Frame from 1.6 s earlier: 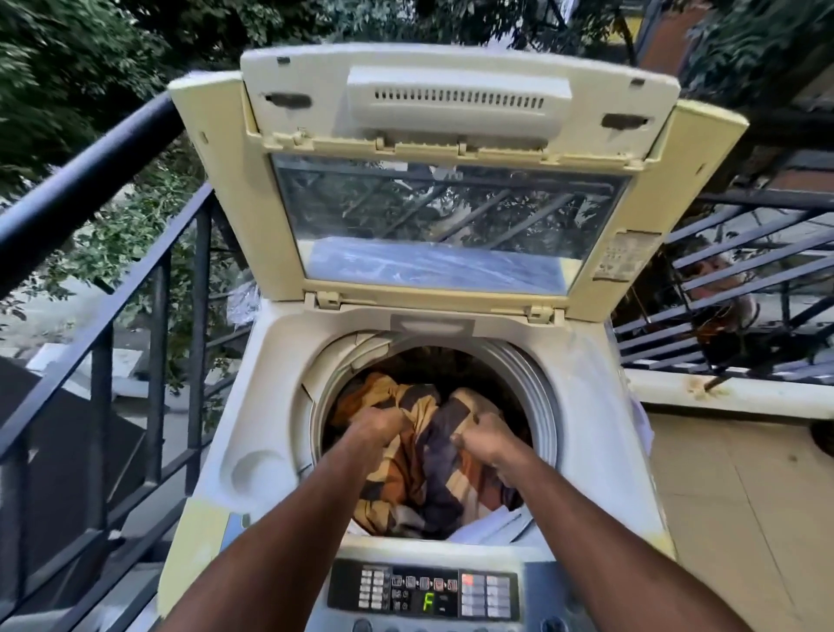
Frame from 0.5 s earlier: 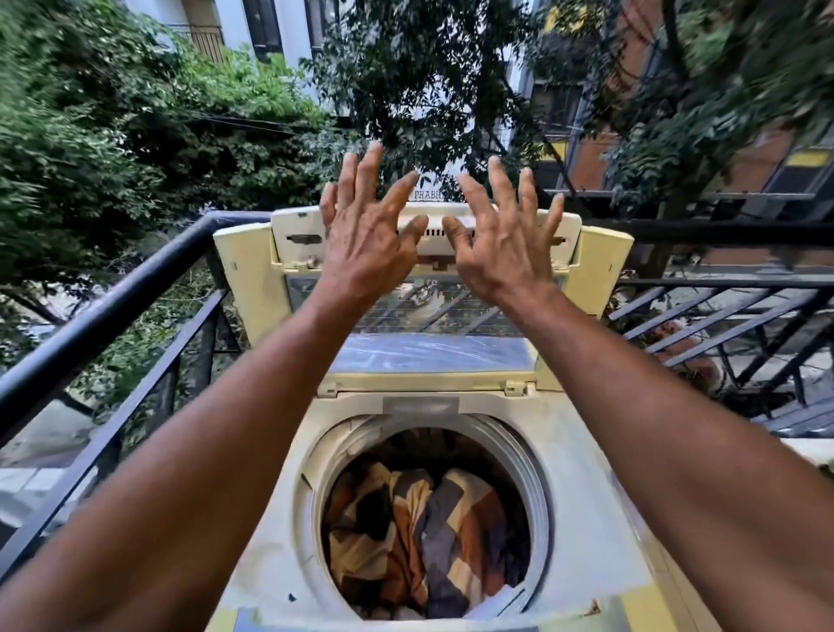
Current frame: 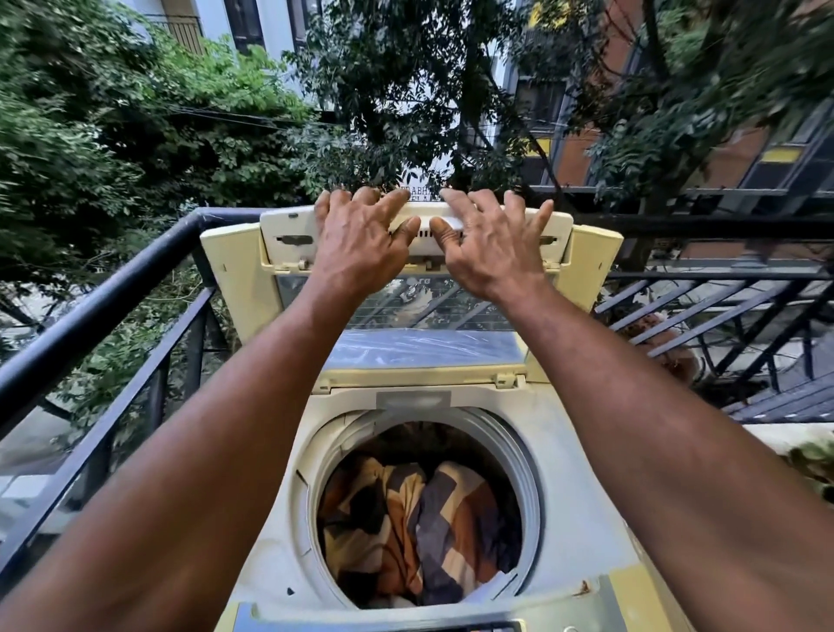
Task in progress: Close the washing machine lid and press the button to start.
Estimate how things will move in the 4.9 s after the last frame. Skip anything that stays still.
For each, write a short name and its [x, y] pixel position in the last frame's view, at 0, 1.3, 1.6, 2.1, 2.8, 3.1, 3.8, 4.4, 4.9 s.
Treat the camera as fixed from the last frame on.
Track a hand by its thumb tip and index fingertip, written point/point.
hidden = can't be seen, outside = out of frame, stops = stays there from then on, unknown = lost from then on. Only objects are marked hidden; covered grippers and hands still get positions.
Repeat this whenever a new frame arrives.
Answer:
washing machine lid: [414, 295] [422, 433] [423, 465] [422, 484] stops
left hand: [416, 218]/[402, 190] [422, 524]/[422, 483] outside/[428, 561] outside/[434, 588] outside/[418, 582] outside/[426, 628] outside outside outside
right hand: [438, 219]/[453, 190] [478, 529]/[456, 479] [478, 604]/[444, 536] outside/[441, 561] outside/[458, 563] outside/[446, 603] outside outside outside

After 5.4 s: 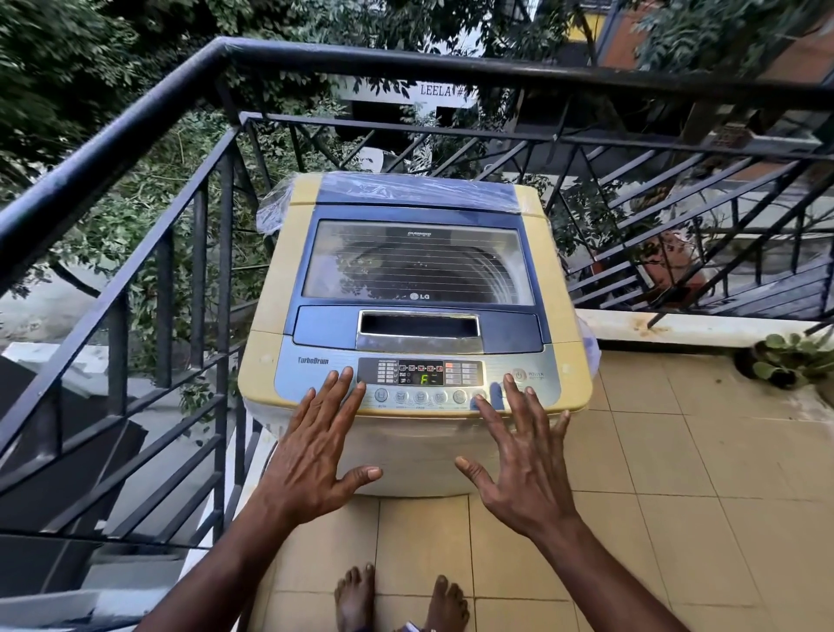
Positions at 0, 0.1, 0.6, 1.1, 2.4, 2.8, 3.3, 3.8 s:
left hand: [381, 465]/[357, 383] [380, 467]/[356, 384] [360, 459]/[355, 395] [358, 466]/[354, 397] stops
right hand: [461, 457]/[481, 396] [462, 458]/[482, 394] [471, 454]/[489, 395] [472, 455]/[486, 395] [479, 444]/[510, 383] [481, 444]/[511, 388] [473, 449]/[482, 397] [474, 448]/[483, 396]

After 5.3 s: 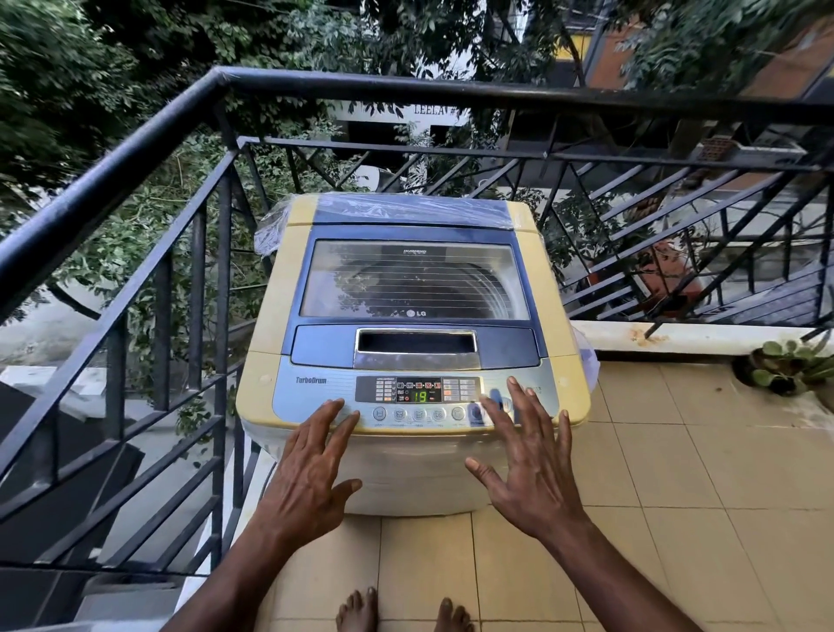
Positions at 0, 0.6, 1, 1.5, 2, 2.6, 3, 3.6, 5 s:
left hand: [361, 486]/[351, 415] [344, 474]/[315, 391] [348, 473]/[323, 393] [355, 471]/[334, 396] [355, 475]/[335, 399] [360, 470]/[340, 392] [363, 450]/[342, 375] [386, 396]/[372, 333] [432, 315]/[434, 265]
right hand: [471, 457]/[487, 396] [499, 453]/[531, 396] [498, 455]/[524, 400] [491, 457]/[509, 402] [494, 454]/[508, 405] [486, 441]/[508, 395] [478, 429]/[503, 373] [444, 394]/[468, 335] [550, 342]/[603, 297]

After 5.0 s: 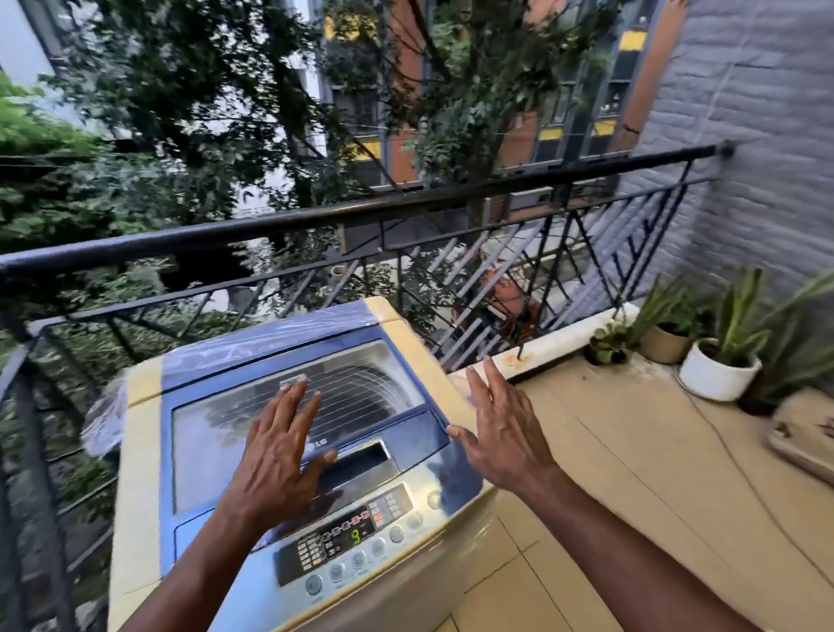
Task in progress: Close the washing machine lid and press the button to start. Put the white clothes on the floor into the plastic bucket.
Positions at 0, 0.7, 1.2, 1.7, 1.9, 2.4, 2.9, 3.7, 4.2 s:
white cloth: hidden hidden outside outside outside outside outside outside [616, 575]
left hand: [334, 449]/[317, 395] [544, 431]/[527, 375] [670, 444]/[663, 378] [785, 474]/[775, 413] [818, 490]/[815, 433] outside outside/[831, 605] outside/[760, 615] [661, 566]/[675, 558]
right hand: [450, 423]/[475, 366] [642, 459]/[687, 409] [777, 490]/[830, 448] outside outside outside outside [762, 629]/outside outside

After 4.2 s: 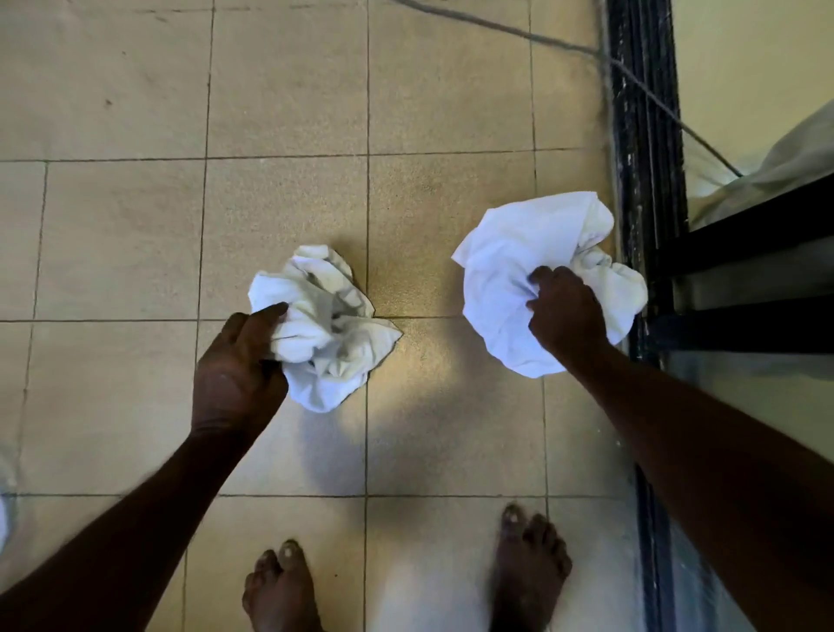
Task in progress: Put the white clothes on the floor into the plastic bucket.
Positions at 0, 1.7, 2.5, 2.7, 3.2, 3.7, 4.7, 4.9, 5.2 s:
white cloth: [319, 328] [338, 350] [324, 339] [333, 327] [341, 314] [293, 325] outside outside outside
white cloth: [545, 280] [425, 312] [405, 307] [401, 305] [397, 304] [355, 319] outside outside outside
left hand: [265, 361]/[277, 308] [344, 338]/[274, 282] [338, 391]/[315, 302] [342, 431]/[340, 318] [325, 387]/[341, 327] [203, 404]/[220, 331] unknown
right hand: [534, 309]/[539, 282] [410, 327]/[459, 280] [349, 362]/[382, 278] [357, 411]/[356, 310] [376, 367]/[369, 322] [289, 374]/[274, 315] unknown

